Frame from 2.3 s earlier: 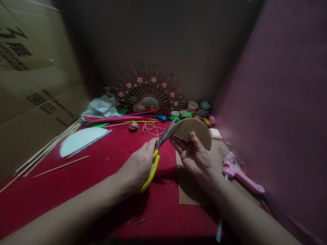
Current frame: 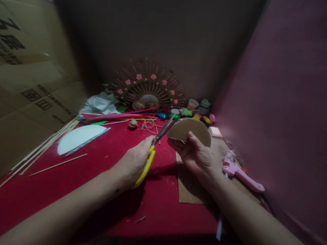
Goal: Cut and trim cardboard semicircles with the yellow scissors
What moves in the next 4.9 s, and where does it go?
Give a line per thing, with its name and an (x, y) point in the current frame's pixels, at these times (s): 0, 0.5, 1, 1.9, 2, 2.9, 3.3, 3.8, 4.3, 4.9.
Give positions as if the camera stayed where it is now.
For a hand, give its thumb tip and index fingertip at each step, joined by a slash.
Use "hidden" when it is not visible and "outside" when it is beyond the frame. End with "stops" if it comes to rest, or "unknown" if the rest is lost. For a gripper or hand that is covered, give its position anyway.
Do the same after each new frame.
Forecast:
yellow-handled scissors: (153, 146) (154, 149) (150, 142) (146, 139) (144, 138) (147, 141) (148, 140) (159, 153) stops
brown cardboard semicircle: (190, 130) (190, 131) (190, 129) (182, 136) (180, 138) (183, 141) (187, 138) (200, 135) (198, 136) (198, 137)
left hand: (153, 151)/(158, 142) (154, 154)/(157, 148) (150, 151)/(154, 144) (162, 147)/(158, 136) (160, 147)/(157, 136) (161, 151)/(159, 138) (162, 148)/(160, 139) (160, 159)/(166, 146) stops
right hand: (189, 133)/(185, 129) (188, 134)/(185, 129) (192, 131)/(189, 128) (182, 137)/(178, 134) (180, 140)/(175, 136) (170, 152)/(163, 151) (172, 147)/(167, 149) (186, 135)/(184, 133) (182, 136)/(182, 134) (182, 137)/(180, 132)

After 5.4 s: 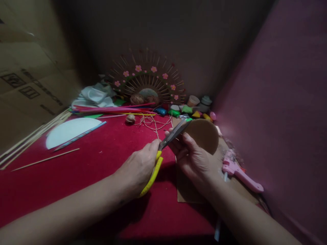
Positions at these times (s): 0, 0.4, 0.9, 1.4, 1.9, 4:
yellow-handled scissors: (159, 151) (159, 152) (158, 152) (154, 145) (157, 149) (156, 150)
left hand: (157, 158)/(163, 146) (156, 160)/(161, 151) (156, 160)/(158, 157) (154, 151)/(156, 148) (156, 157)/(160, 150) (157, 156)/(160, 149)
right hand: (183, 134)/(181, 129) (181, 134)/(180, 130) (181, 135)/(181, 131) (182, 137)/(179, 135) (179, 139)/(174, 135) (178, 139)/(175, 135)

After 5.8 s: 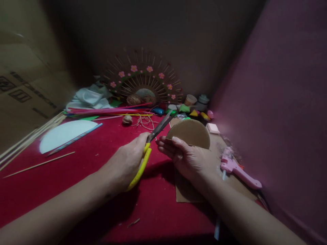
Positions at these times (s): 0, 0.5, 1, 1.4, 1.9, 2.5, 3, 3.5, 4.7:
yellow-handled scissors: hidden (152, 149) (151, 149) (151, 150) (148, 149) (142, 136) (147, 141) (147, 147) (142, 138)
brown cardboard semicircle: (189, 133) (189, 133) (189, 133) (188, 134) (188, 134) (180, 136) (177, 138) (180, 135) (181, 136)
right hand: (173, 140)/(167, 138) (170, 143)/(164, 138) (170, 143)/(163, 138) (169, 143)/(162, 139) (170, 145)/(162, 142) (165, 152)/(161, 153) (177, 137)/(178, 131) (181, 133)/(182, 126) (182, 133)/(182, 128)

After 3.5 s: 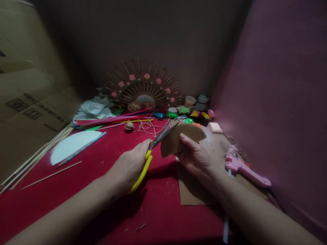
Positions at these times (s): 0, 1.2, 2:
yellow-handled scissors: (149, 151) (144, 143) (146, 143)
brown cardboard semicircle: (180, 137) (181, 138) (175, 144)
left hand: (152, 156)/(156, 148) (152, 151)/(151, 143) (160, 155)/(156, 141)
right hand: (180, 135)/(181, 129) (181, 135)/(181, 130) (174, 143)/(173, 138)

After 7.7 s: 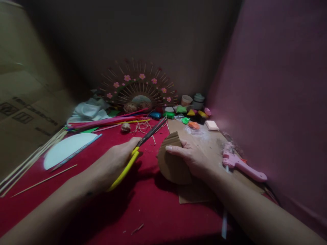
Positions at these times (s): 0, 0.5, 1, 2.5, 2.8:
yellow-handled scissors: (137, 148) (140, 149) (132, 142) (129, 161) (129, 161)
brown cardboard semicircle: (173, 161) (173, 162) (162, 158) (173, 138) (169, 157)
white paper semicircle: (68, 149) (68, 149) (68, 149) (153, 130) (174, 138)
left hand: (142, 155)/(145, 149) (149, 157)/(149, 151) (150, 151)/(152, 149) (150, 120)/(146, 123) (170, 130)/(166, 130)
right hand: (167, 149)/(164, 147) (167, 147)/(166, 147) (171, 151)/(162, 133) (175, 150)/(173, 140) (175, 146)/(169, 132)

